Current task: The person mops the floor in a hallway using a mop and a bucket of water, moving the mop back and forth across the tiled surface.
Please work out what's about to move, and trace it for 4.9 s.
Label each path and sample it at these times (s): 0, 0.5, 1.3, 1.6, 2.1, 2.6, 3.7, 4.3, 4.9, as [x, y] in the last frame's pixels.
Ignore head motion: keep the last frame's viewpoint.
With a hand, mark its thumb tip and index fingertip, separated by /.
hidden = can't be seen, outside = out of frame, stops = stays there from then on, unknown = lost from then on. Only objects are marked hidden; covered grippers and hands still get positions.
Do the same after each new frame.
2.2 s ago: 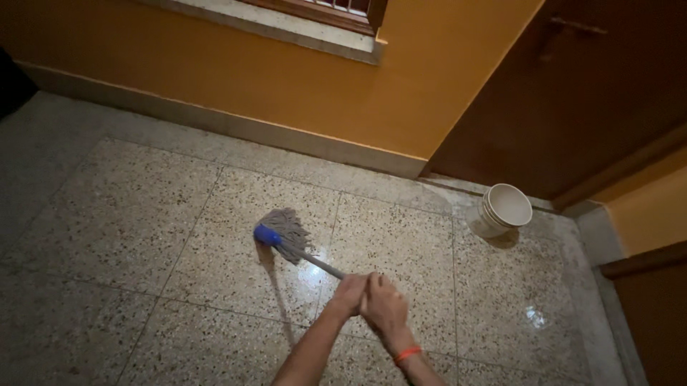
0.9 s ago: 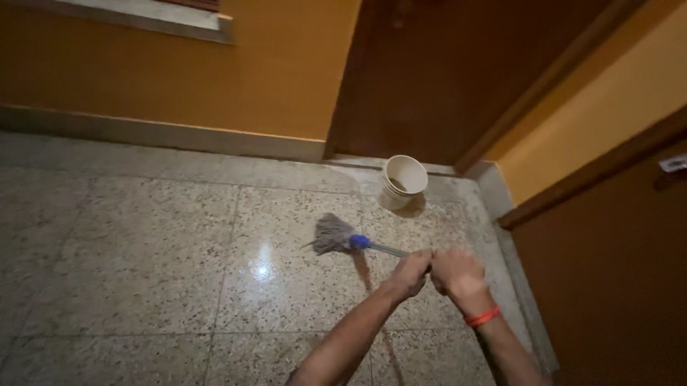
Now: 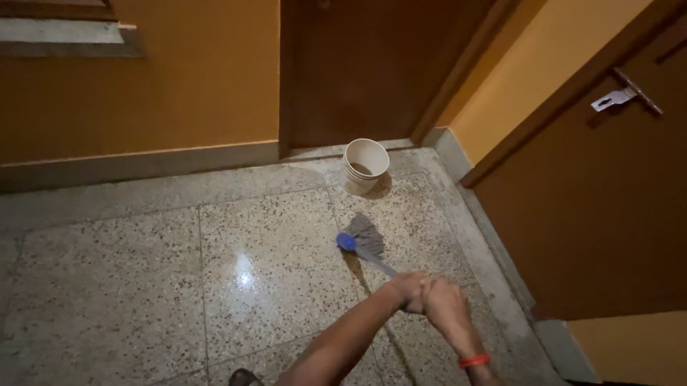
grey string mop with blue collar: [348, 242] [258, 228] [197, 232] [237, 232] [330, 244] [323, 253] [228, 319] [301, 302] [473, 260]
left hand: [431, 309]/[431, 297] [350, 283]/[346, 275] [312, 241]/[307, 248] [363, 223]/[359, 227] [437, 223]/[427, 219] [433, 236]/[420, 214] [344, 290]/[335, 289] [413, 259]/[407, 261] [561, 257]/[548, 257]
right hand: [424, 281]/[432, 293] [329, 261]/[342, 270] [285, 234]/[305, 239] [358, 213]/[367, 218] [429, 198]/[439, 207] [423, 208]/[431, 216] [335, 288]/[346, 289] [427, 268]/[433, 266] [570, 263]/[570, 264]

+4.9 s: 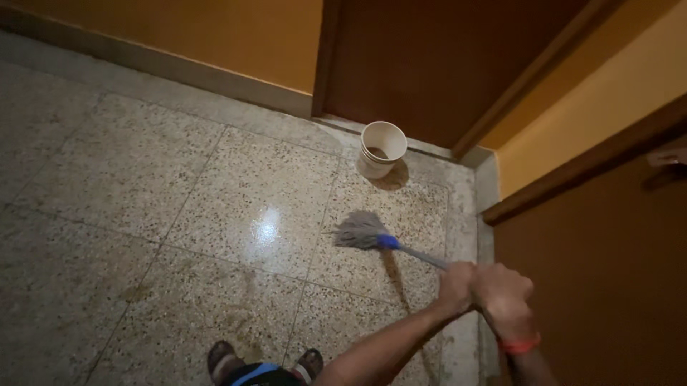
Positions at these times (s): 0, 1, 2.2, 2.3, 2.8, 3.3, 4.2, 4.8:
grey string mop with blue collar: [388, 242] [312, 243] [207, 212] [244, 208] [458, 229] [504, 257] [350, 189] [265, 193]
left hand: [486, 285]/[474, 281] [441, 326]/[434, 320] [318, 234]/[322, 225] [354, 232]/[356, 228] [517, 278]/[517, 273] [508, 331]/[510, 325] [434, 283]/[426, 275] [369, 229]/[367, 224]
right hand: [475, 283]/[479, 287] [470, 303]/[470, 319] [339, 232]/[344, 231] [378, 230]/[382, 230] [541, 280]/[542, 285] [514, 317]/[511, 320] [439, 264]/[444, 268] [385, 226]/[388, 225]

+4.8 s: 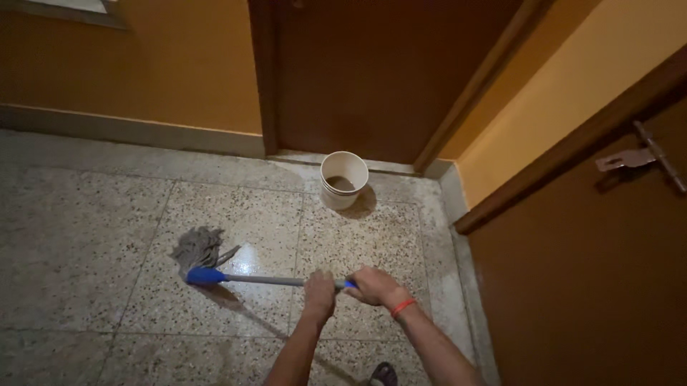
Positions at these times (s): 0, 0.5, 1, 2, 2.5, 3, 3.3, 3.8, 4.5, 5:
grey string mop with blue collar: [207, 277] [323, 249] [467, 208] [446, 217] [358, 239] [284, 287] [287, 301] [385, 226] [488, 171] [458, 175]
left hand: [335, 286]/[332, 281] [422, 244]/[422, 242] [517, 250]/[516, 248] [505, 299]/[501, 293] [457, 304]/[448, 296] [409, 291]/[400, 286] [412, 275]/[410, 265] [495, 198]/[495, 192] [527, 232]/[527, 222] [504, 254]/[503, 245]
right hand: [347, 292]/[351, 287] [456, 240]/[462, 233] [547, 262]/[551, 264] [521, 293]/[527, 298] [469, 301]/[470, 299] [421, 298]/[419, 288] [432, 272]/[428, 265] [510, 191]/[509, 182] [536, 222]/[537, 228] [514, 236]/[518, 240]

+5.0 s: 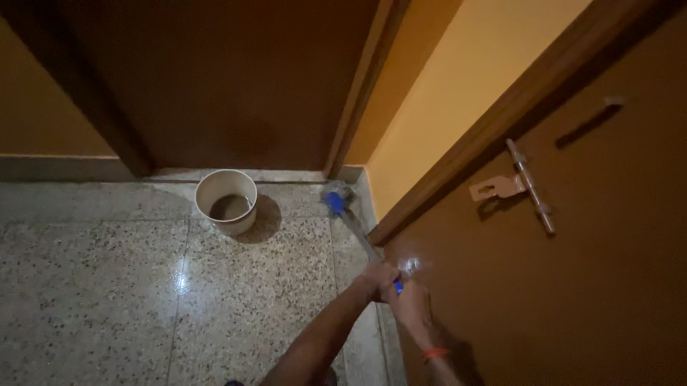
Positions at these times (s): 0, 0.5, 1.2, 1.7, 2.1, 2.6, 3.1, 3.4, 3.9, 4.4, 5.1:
grey string mop with blue collar: [336, 204] [281, 206] [326, 235] [385, 286] [338, 322] outside outside outside outside outside outside
left hand: [392, 293]/[392, 282] [353, 287]/[352, 279] [435, 285]/[438, 272] [445, 351]/[439, 344] outside outside outside outside outside outside outside
right hand: [391, 281]/[399, 283] [351, 281]/[356, 284] [441, 287]/[451, 286] [456, 369]/[458, 366] outside outside outside outside outside outside outside

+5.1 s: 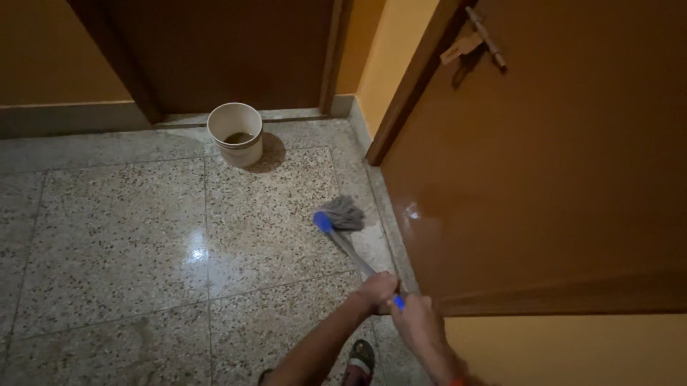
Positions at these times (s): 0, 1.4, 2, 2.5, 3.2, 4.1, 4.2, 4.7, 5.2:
grey string mop with blue collar: [323, 222] [228, 239] [398, 161] [420, 200] [404, 220] [262, 258] [233, 270] [173, 296] [301, 228]
left hand: [399, 300]/[395, 290] [313, 212]/[307, 221] [336, 197]/[360, 199] [390, 213]/[394, 219] [378, 248]/[370, 253] [313, 268]/[313, 262] [286, 279]/[288, 272] [230, 301]/[227, 301] [304, 198]/[313, 196]
right hand: [389, 301]/[402, 307] [316, 204]/[321, 222] [350, 196]/[370, 212] [383, 213]/[392, 227] [358, 244]/[366, 259] [294, 256]/[305, 268] [263, 271]/[277, 282] [188, 346]/[211, 345] [293, 207]/[317, 229]

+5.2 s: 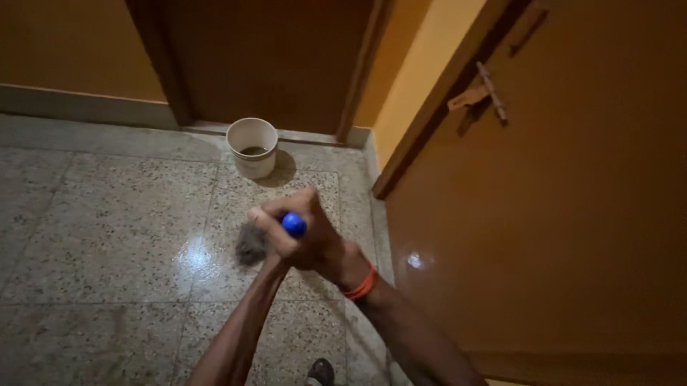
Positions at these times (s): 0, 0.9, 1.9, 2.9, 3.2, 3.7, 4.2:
grey string mop with blue collar: [274, 238] [398, 251] [343, 258] [107, 266] [117, 258] [212, 231] [260, 223]
left hand: [290, 211]/[301, 211] [382, 287]/[385, 293] [448, 340]/[449, 316] [250, 307]/[250, 301] [251, 266]/[246, 260] [324, 212]/[324, 208] [368, 220]/[367, 207]
right hand: [256, 214]/[277, 239] [367, 278]/[366, 292] [441, 304]/[444, 328] [232, 308]/[236, 299] [239, 262]/[246, 265] [320, 204]/[328, 200] [351, 203]/[358, 214]

